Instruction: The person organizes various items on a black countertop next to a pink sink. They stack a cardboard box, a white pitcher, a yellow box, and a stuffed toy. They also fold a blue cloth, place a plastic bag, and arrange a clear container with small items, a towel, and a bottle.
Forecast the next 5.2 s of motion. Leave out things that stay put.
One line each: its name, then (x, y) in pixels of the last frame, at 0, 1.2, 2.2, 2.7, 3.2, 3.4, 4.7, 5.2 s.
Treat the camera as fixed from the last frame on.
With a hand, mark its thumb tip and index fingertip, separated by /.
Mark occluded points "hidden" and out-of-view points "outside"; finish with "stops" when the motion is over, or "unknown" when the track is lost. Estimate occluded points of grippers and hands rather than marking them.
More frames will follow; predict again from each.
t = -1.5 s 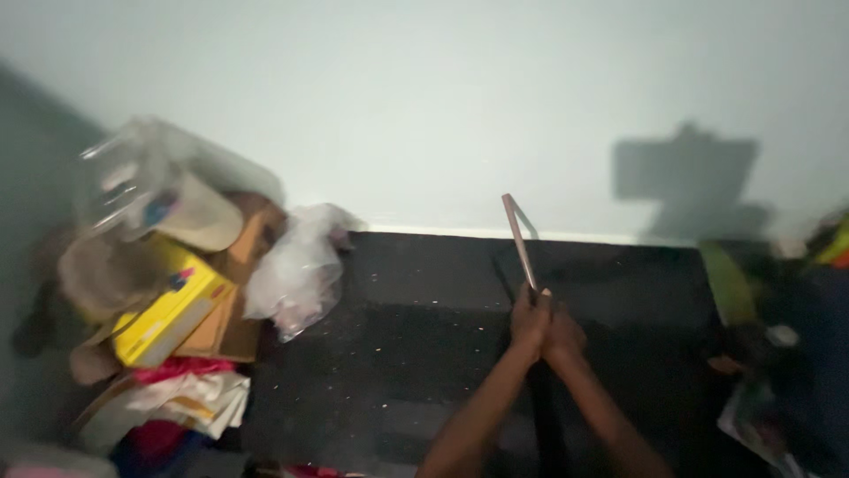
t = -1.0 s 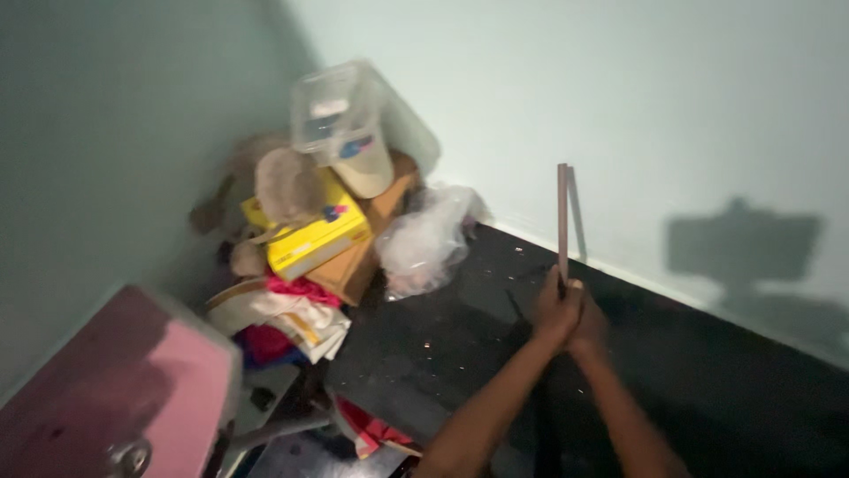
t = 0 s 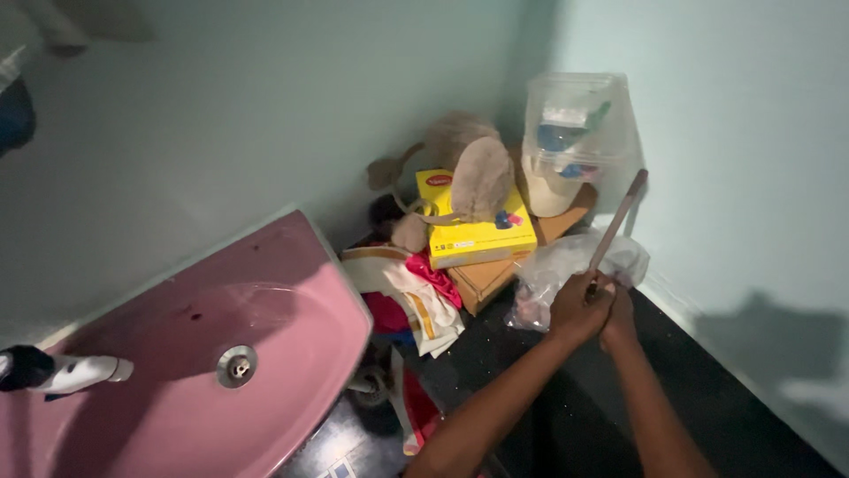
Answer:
thin brown stick: (616, 235) (579, 299) (578, 262) stops
left hand: (611, 289)/(602, 281) (587, 286)/(581, 259) (640, 283)/(626, 256) (631, 279)/(604, 252) (658, 294)/(621, 262) (671, 305)/(632, 273) outside outside
right hand: (598, 277)/(586, 280) (581, 280)/(589, 280) (585, 292)/(601, 273) (585, 302)/(615, 263) (608, 304)/(635, 272) (635, 308)/(666, 283) outside outside

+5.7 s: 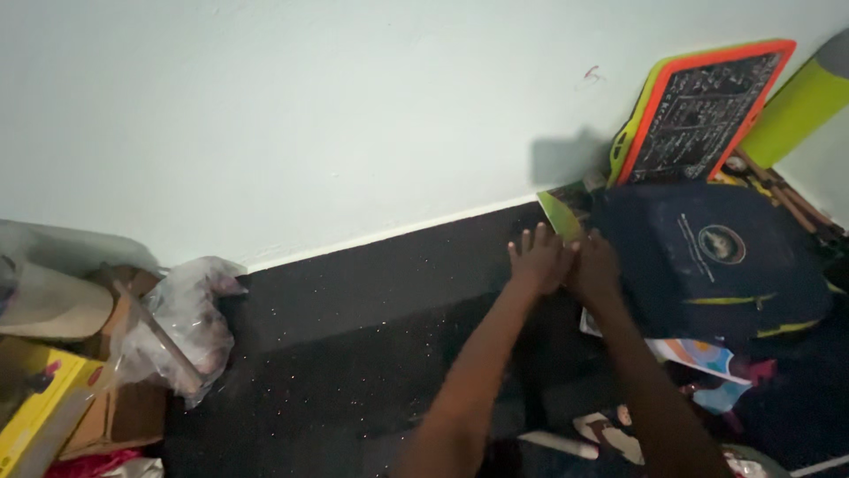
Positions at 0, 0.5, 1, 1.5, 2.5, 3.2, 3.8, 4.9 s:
small brown bottle with silver cap: (578, 253) (593, 253) (593, 255) (561, 255) (342, 246) (202, 265) outside outside
left hand: (577, 249)/(563, 234) (588, 255)/(583, 240) (600, 250)/(592, 242) (565, 249)/(558, 240) (334, 240)/(331, 232) (187, 269)/(182, 253) outside outside
right hand: (568, 260)/(581, 238) (585, 252)/(585, 248) (591, 253)/(599, 237) (560, 248)/(564, 242) (333, 241)/(341, 232) (172, 265)/(174, 251) outside outside

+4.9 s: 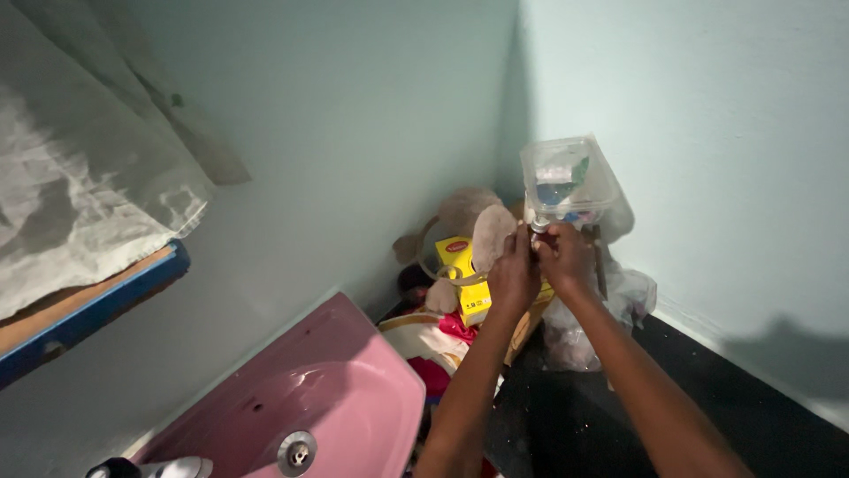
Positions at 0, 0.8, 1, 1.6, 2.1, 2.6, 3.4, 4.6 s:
small brown bottle with silver cap: (539, 244) (534, 240) (527, 259) stops
left hand: (534, 257)/(521, 221) (546, 272)/(517, 232) (568, 279)/(546, 236) (700, 347)/(701, 294) outside outside outside outside
right hand: (537, 245)/(550, 230) (549, 272)/(566, 237) (567, 277)/(580, 242) (697, 335)/(723, 305) outside outside outside unknown

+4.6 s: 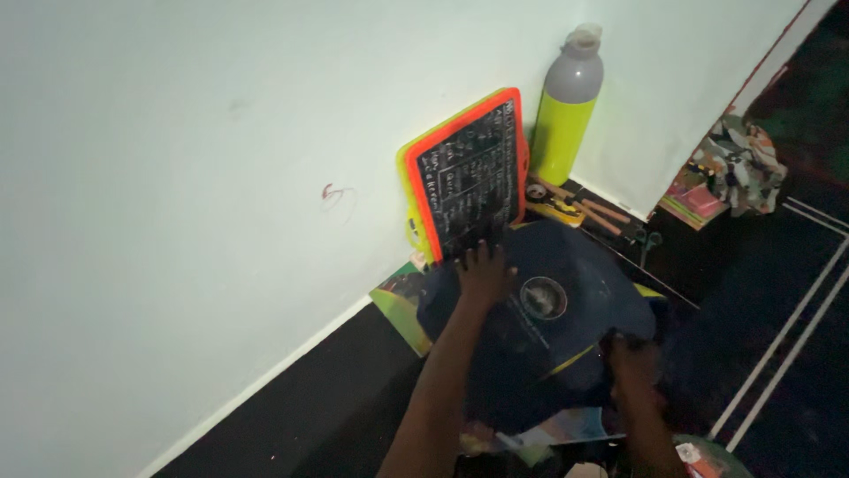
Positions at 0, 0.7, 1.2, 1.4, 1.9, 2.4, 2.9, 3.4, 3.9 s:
navy and lime backpack: (537, 319) (532, 324) (531, 339) (518, 341) (404, 297) (328, 347) (321, 350) (298, 368) (308, 365)
left hand: (516, 274)/(496, 245) (513, 247)/(484, 238) (479, 277)/(459, 270) (452, 289)/(431, 285) (272, 345)/(286, 354) (179, 416)/(221, 409) (209, 357)/(167, 349) (218, 373)/(197, 348) (226, 398)/(208, 383)
right hand: (616, 336)/(639, 344) (617, 330)/(630, 337) (630, 313)/(632, 329) (611, 300)/(612, 311) (531, 235)/(481, 235) (395, 291)/(395, 283) (409, 295)/(401, 285) (268, 306)/(273, 271) (214, 401)/(209, 372)

